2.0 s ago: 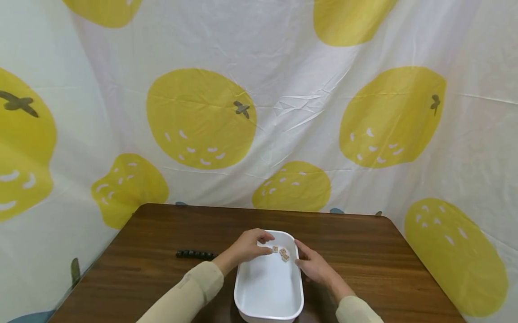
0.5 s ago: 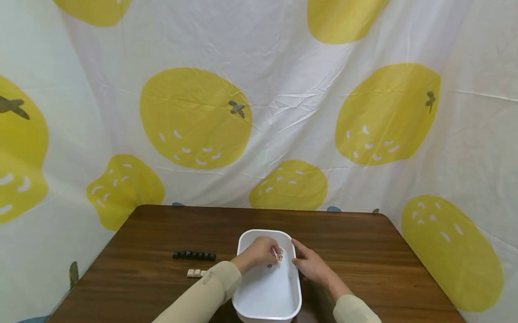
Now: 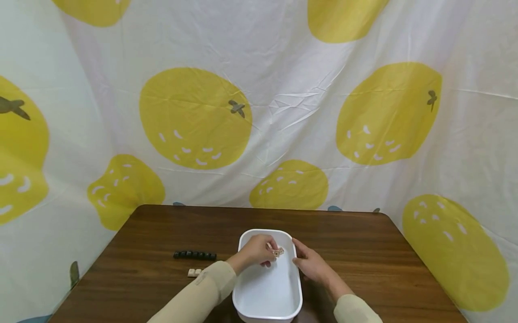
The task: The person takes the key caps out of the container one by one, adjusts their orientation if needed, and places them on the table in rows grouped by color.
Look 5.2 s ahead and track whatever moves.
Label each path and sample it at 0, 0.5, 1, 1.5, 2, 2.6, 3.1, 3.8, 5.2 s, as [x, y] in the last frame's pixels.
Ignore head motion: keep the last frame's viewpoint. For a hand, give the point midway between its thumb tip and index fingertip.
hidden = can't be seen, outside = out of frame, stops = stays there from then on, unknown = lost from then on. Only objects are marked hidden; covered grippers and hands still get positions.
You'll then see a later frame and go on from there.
pale pink keycap: [276, 254] [275, 250] [268, 245] [250, 239] [210, 242] [181, 265] [183, 271] stops
left hand: [277, 251] [278, 245] [272, 242] [254, 236] [217, 239] [189, 261] [191, 266] [194, 259] [275, 244]

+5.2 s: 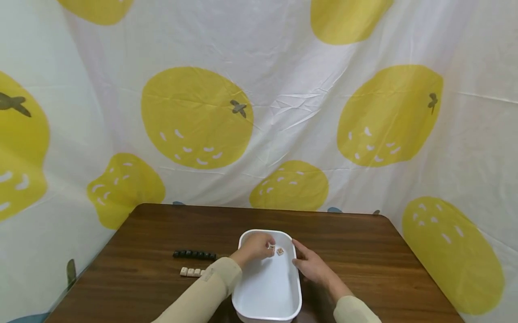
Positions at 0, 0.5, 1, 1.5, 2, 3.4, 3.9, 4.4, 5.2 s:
pale pink keycap: [272, 249] [270, 249] [269, 251] [272, 247] [268, 243] [248, 235] [221, 236] [188, 244] [177, 269]
left hand: [275, 244] [274, 248] [272, 249] [275, 244] [273, 241] [252, 232] [228, 233] [198, 241] [186, 265]

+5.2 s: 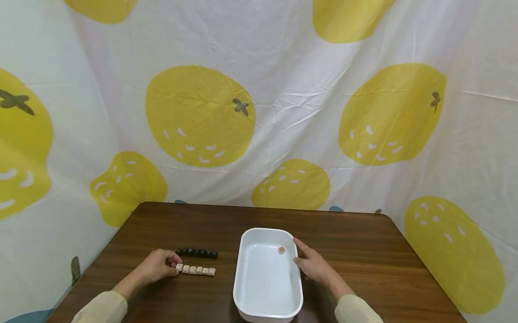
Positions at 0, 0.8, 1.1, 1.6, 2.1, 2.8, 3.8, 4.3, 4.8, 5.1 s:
pale pink keycap: [281, 250] [281, 250] [281, 250] [281, 250] [281, 250] [279, 253] [275, 257] [273, 251] [273, 244] [271, 239]
left hand: [188, 263] [195, 245] [216, 229] [253, 230] [282, 240] [282, 250] [278, 254] [276, 248] [277, 242] [277, 238]

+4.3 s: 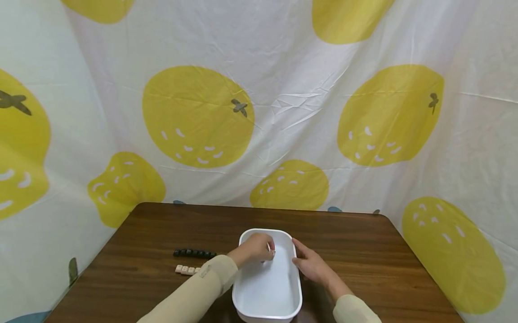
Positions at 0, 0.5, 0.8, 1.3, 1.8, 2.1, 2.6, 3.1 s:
pale pink keycap: [272, 252] [272, 245] [270, 240] [253, 234] [233, 231] [215, 231] [177, 249] [170, 267]
left hand: [274, 249] [276, 243] [275, 239] [260, 231] [239, 227] [221, 228] [187, 245] [179, 262]

